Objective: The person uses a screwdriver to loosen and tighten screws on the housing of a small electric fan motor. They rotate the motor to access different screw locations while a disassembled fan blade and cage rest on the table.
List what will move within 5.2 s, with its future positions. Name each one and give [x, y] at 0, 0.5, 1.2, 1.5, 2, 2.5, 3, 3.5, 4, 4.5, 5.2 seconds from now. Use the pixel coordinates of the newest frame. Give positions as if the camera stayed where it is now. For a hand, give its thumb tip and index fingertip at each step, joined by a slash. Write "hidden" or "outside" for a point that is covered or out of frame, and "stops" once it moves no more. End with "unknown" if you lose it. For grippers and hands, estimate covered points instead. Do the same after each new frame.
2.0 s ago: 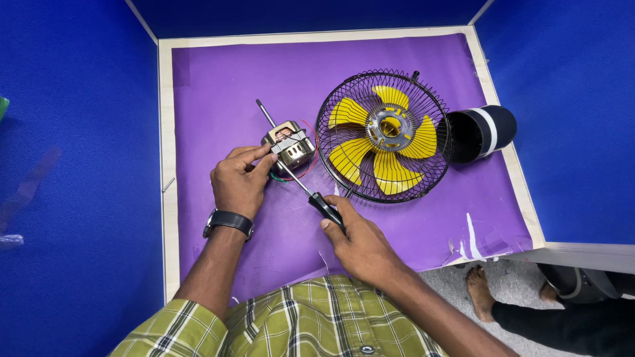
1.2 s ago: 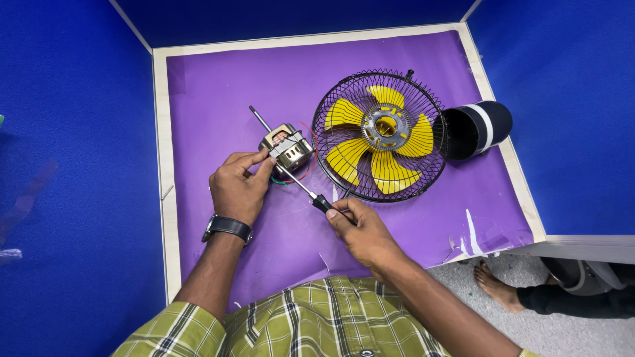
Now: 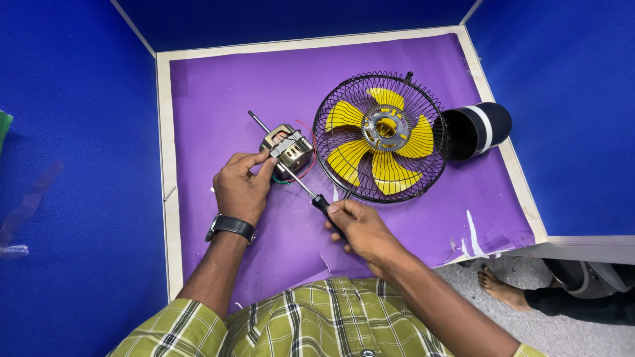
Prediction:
black-handled screwdriver: [319, 201] [329, 193] [321, 195] [324, 190] [323, 188] [321, 192] [319, 195] [313, 201] [316, 197] [312, 194] [313, 192]
right hand: [332, 211]/[327, 220] [333, 210]/[343, 201] [320, 216]/[336, 199] [327, 199]/[334, 195] [323, 200]/[339, 198] [320, 206]/[336, 196] [311, 210]/[333, 194] [308, 196]/[316, 221] [311, 195]/[314, 207] [304, 192]/[330, 195] [313, 195]/[334, 203]

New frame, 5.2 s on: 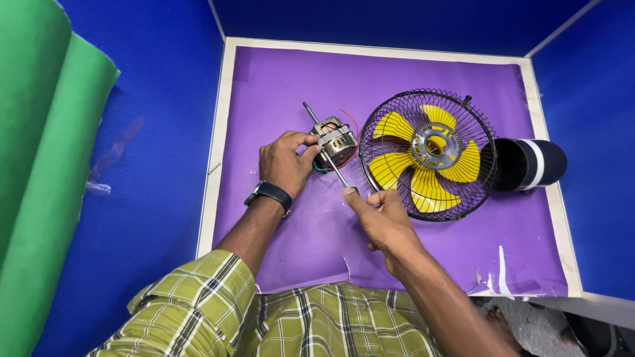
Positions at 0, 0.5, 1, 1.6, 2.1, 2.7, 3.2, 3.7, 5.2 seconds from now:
black-handled screwdriver: [352, 193] [353, 191] [344, 194] [352, 194] [351, 196] [340, 195] [329, 196] stops
left hand: [317, 148]/[315, 140] [316, 146]/[314, 139] [316, 145]/[314, 137] [317, 147]/[316, 138] [317, 147]/[316, 137] [330, 156]/[311, 139] stops
right hand: [352, 197]/[370, 209] [353, 204]/[358, 212] [343, 221]/[355, 211] [363, 204]/[363, 212] [359, 203]/[355, 219] [332, 219]/[345, 216] [335, 250]/[337, 228] [337, 244]/[333, 229] [345, 237]/[329, 229]

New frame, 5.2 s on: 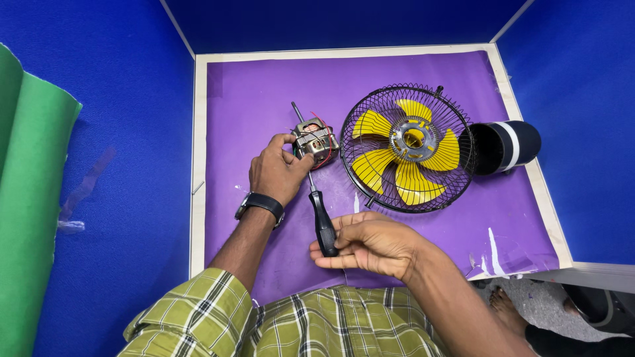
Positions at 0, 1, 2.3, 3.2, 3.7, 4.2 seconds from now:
right hand: [337, 239]/[320, 234] [326, 240]/[323, 235] [335, 227]/[330, 222] [330, 234]/[321, 229] [334, 230]/[326, 220] [336, 230]/[321, 229]

